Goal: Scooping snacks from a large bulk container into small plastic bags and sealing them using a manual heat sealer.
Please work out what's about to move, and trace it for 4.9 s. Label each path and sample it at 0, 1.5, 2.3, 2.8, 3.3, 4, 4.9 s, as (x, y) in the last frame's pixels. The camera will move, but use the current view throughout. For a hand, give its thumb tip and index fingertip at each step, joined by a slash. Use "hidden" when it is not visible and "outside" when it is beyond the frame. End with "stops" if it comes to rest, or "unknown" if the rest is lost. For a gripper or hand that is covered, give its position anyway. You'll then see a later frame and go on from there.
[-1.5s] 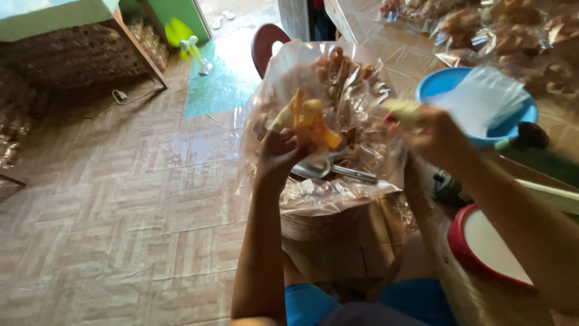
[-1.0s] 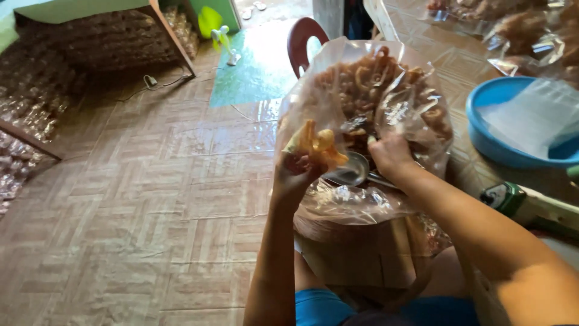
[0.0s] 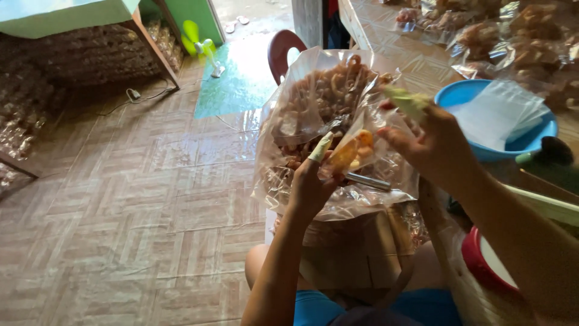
green manual heat sealer: (538, 192) (538, 192) (538, 192) (548, 195) (540, 212) (549, 217) (574, 207)
small clear plastic bag: (353, 149) (572, 259) (511, 221) (484, 208) (526, 251) (526, 251) (531, 244)
left hand: (340, 176)/(326, 138) outside (473, 186)/(486, 175) (447, 167)/(443, 148) (499, 180)/(498, 176) (517, 152)/(508, 159) (564, 137)/(517, 161)
right hand: (385, 134)/(384, 101) outside outside (495, 164)/(495, 156) (548, 199)/(529, 181) (538, 173)/(546, 168) (555, 246)/(560, 216)

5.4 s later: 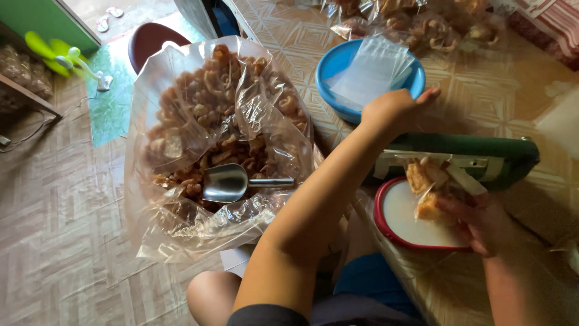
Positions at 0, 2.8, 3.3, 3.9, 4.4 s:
green manual heat sealer: (452, 161) (403, 163) stops
left hand: (440, 87)/(409, 117) (232, 191)/(244, 158) (292, 267)/(307, 247) (352, 103)/(373, 71) (361, 110)/(370, 89)
right hand: (438, 203)/(440, 166) (421, 181)/(416, 154) (430, 188)/(426, 163) (508, 204)/(504, 179) (533, 202)/(519, 185)

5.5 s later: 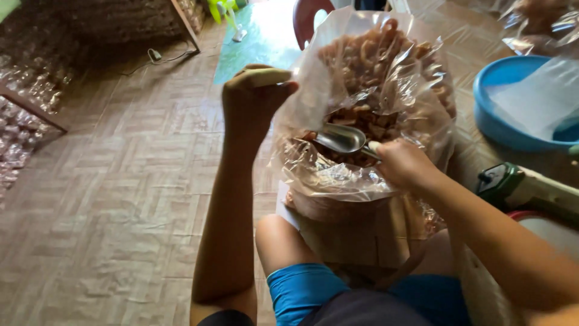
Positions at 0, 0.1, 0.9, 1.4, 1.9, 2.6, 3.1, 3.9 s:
metal scoop: (348, 141) (347, 141) (381, 152) (369, 152) (347, 165) (401, 116) (393, 119) (380, 127)
small clear plastic bag: (306, 98) (290, 105) (299, 113) (298, 109) (294, 111) (346, 131) (359, 133) (306, 106)
left hand: (302, 87)/(287, 74) (281, 90)/(268, 81) (292, 123)/(288, 101) (277, 124)/(286, 91) (277, 125)/(285, 95) (344, 122)/(354, 108) (360, 133)/(368, 119) (298, 108)/(296, 79)
right hand: (378, 170)/(382, 164) (374, 161)/(375, 156) (411, 155)/(408, 153) (412, 156)/(397, 160) (372, 174)/(371, 169) (439, 138)/(436, 122) (446, 118)/(439, 125) (406, 138)/(406, 132)

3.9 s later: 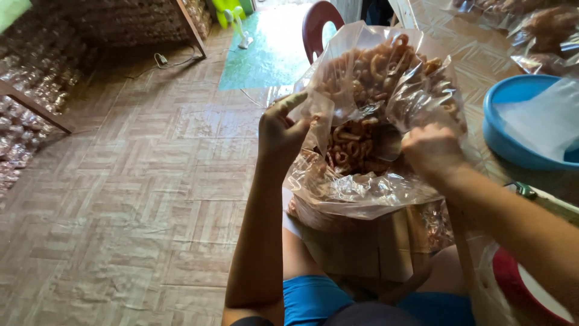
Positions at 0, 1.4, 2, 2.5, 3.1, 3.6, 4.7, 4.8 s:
metal scoop: (389, 143) (375, 146) (431, 128) (432, 134) (361, 164) stops
small clear plastic bag: (318, 122) (318, 120) (369, 138) (335, 126) (371, 133) (358, 139) outside outside
left hand: (310, 125)/(309, 95) (301, 127)/(305, 88) (375, 136)/(380, 129) (327, 113)/(337, 101) (372, 107)/(378, 86) (338, 113)/(354, 102) outside outside
right hand: (415, 154)/(415, 149) (396, 170)/(393, 148) (490, 142)/(477, 130) (477, 169)/(463, 150) (374, 116)/(388, 96) (388, 137)/(391, 92) outside outside

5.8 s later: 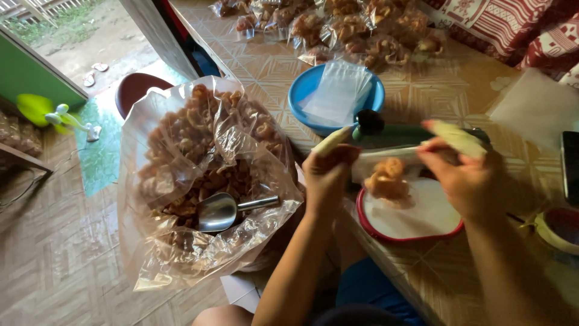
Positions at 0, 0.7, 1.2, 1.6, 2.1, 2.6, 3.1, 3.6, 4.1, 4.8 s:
green manual heat sealer: (412, 152) (402, 155) (401, 163) (408, 163) (409, 159) (413, 153) (418, 155) (416, 154) (376, 157) (376, 157)
small clear plastic bag: (388, 180) (380, 183) (408, 190) (408, 190) (408, 190) (411, 190) (410, 190) (412, 190) (350, 49) hidden
left hand: (351, 161)/(352, 140) (344, 157)/(339, 147) (360, 146)/(362, 139) (367, 143)/(367, 135) (384, 106)/(365, 124) (380, 99)/(361, 111) (384, 98)/(363, 110) (406, 68)/(394, 87) (336, 109)/(337, 103) (338, 85)/(332, 78)
right hand: (425, 146)/(427, 141) (365, 132)/(357, 129) (399, 147)/(382, 141) (395, 134)/(390, 131) (392, 132)/(395, 135) (432, 189)/(430, 167) (413, 192)/(413, 170) (425, 204)/(413, 178) (399, 93)/(385, 80) (393, 133)/(398, 98)

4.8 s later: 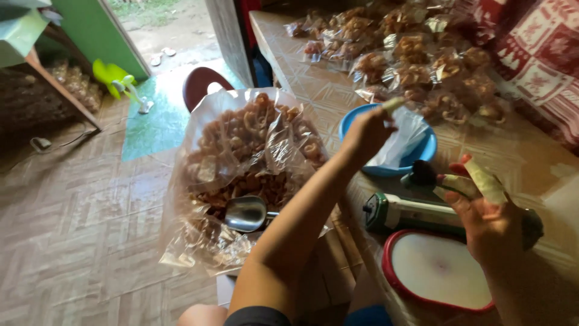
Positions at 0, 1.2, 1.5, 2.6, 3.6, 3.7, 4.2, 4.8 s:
metal scoop: (252, 214) (257, 208) (246, 220) (272, 186) (210, 200) (234, 206) (246, 220) (237, 224)
small clear plastic bag: (401, 134) (164, 185) (169, 187) (237, 202) (224, 198) (205, 189) (181, 192) (193, 203)
left hand: (394, 130)/(390, 122) (144, 174)/(155, 160) (158, 186)/(155, 160) (239, 185)/(244, 179) (210, 184)/(214, 180) (187, 189)/(193, 163) (173, 192)/(170, 159) (184, 207)/(184, 176)
right hand: (448, 195)/(460, 162) (286, 204)/(283, 204) (275, 220)/(273, 214) (322, 194)/(322, 180) (299, 173)/(311, 182) (306, 178)/(315, 187) (282, 218)/(283, 211) (254, 170)/(253, 169)

